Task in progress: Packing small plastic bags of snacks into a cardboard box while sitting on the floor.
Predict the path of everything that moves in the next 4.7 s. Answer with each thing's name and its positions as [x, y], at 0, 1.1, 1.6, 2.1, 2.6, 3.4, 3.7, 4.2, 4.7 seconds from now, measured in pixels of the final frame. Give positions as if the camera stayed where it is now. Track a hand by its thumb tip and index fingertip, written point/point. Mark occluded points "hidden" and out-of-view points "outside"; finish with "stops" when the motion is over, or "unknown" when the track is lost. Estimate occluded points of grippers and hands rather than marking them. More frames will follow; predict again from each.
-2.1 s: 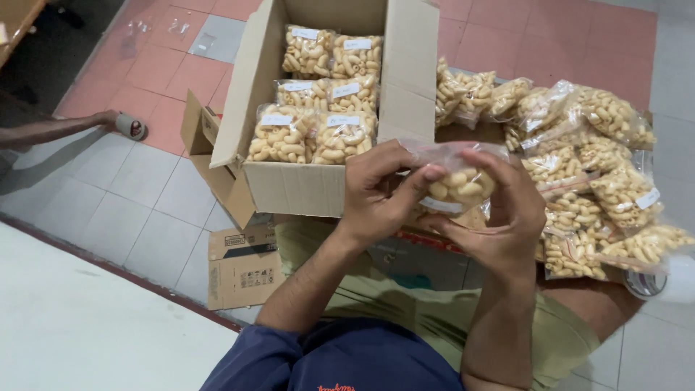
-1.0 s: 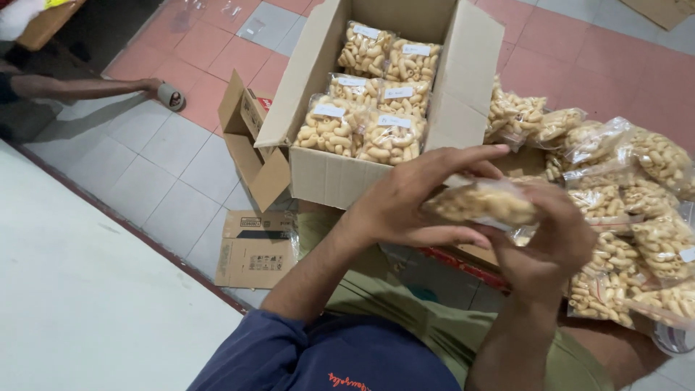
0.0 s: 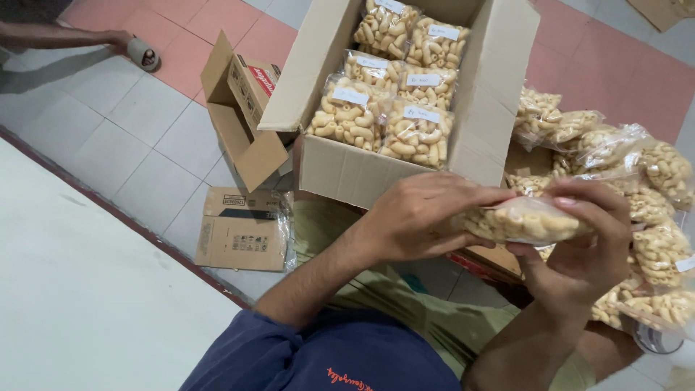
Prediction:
clear labeled bag of snacks: [521, 222] [437, 19] [444, 18] [449, 25] stops
clear labeled bag of snacks: [529, 186] [529, 186] [529, 186] [529, 186] [529, 186] [535, 193] [578, 184] [605, 233] [609, 214]
left hand: [489, 243]/[506, 195] [423, 114]/[394, 57] [423, 121]/[396, 84] [421, 122]/[396, 91] [423, 120]/[398, 93] [421, 127]/[402, 101] [421, 124]/[403, 97] [567, 250]/[577, 204] [582, 231]/[578, 196]
right hand: [514, 247]/[565, 205] [435, 58]/outside [447, 39]/outside [529, 130]/[543, 106] [603, 190]/[621, 176] [534, 212]/[552, 192] [583, 199]/[599, 181] [559, 239]/[636, 184] [614, 207]/[670, 182]

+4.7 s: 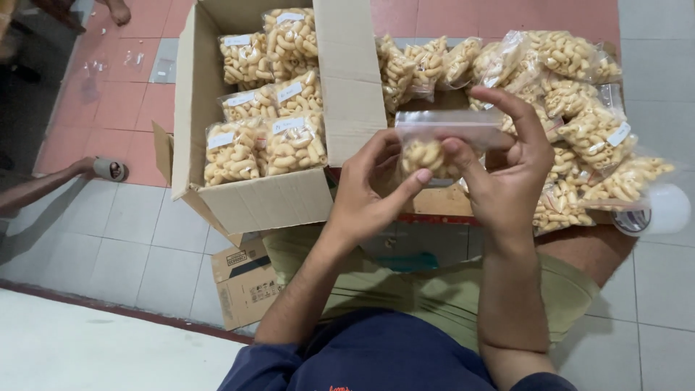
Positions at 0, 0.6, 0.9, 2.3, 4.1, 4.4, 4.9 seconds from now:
clear labeled bag of snacks: [443, 148] [425, 147] [418, 151] [423, 174] [240, 44] stops
left hand: [429, 172]/[422, 141] [403, 144]/[400, 149] [393, 142]/[393, 146] [423, 232]/[394, 137] [234, 41]/[231, 41] [235, 43]/[231, 44] [240, 40]/[234, 36]
right hand: [442, 140]/[477, 96] [433, 154]/[419, 164] [433, 165]/[418, 147] [419, 203]/[450, 133] [418, 140]/[425, 113] [424, 136]/[431, 111] [448, 123]/[452, 103]

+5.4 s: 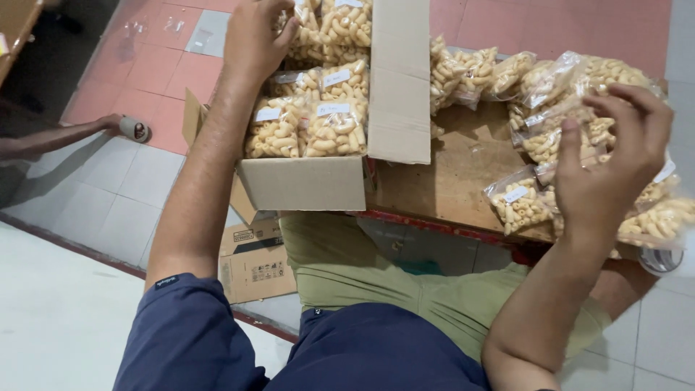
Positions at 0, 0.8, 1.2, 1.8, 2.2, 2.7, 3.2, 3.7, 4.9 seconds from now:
clear labeled bag of snacks with red zip: [553, 142] [567, 139] [569, 133] [643, 106] [544, 158] [548, 167] [576, 139] [563, 131] [568, 132]
left hand: [299, 17]/[292, 16] [300, 18]/[294, 9] [302, 17]/[295, 6] outside [481, 224]/[526, 172] [496, 163]/[475, 149] [497, 144]/[500, 127] [489, 148]/[485, 122] [479, 140]/[476, 133]
right hand: [578, 112]/[586, 98] [528, 157]/[580, 125] [531, 144]/[584, 129] [648, 124]/[629, 93] [512, 144]/[492, 152] [498, 207]/[504, 152] [519, 160]/[517, 123] [518, 141]/[518, 129] [529, 133]/[517, 119]

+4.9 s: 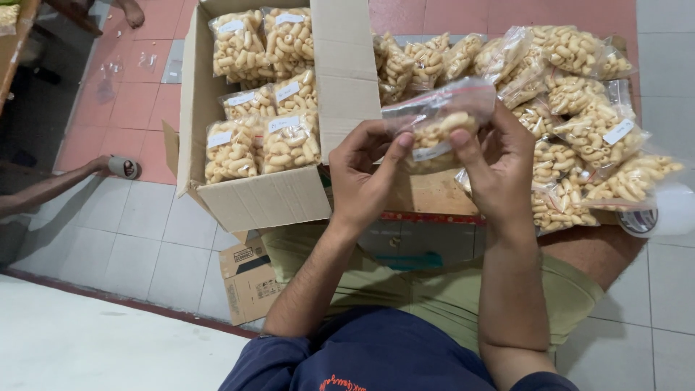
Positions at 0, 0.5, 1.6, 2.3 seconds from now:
clear labeled bag of snacks with red zip: [438, 127] [438, 131] [399, 169] [402, 174]
left hand: [412, 134]/[409, 128] [411, 140]/[410, 134] [363, 158]/[343, 132] [405, 219]/[357, 152]
right hand: [451, 122]/[443, 109] [447, 125]/[457, 108] [390, 188]/[409, 151] [402, 194]/[422, 155]

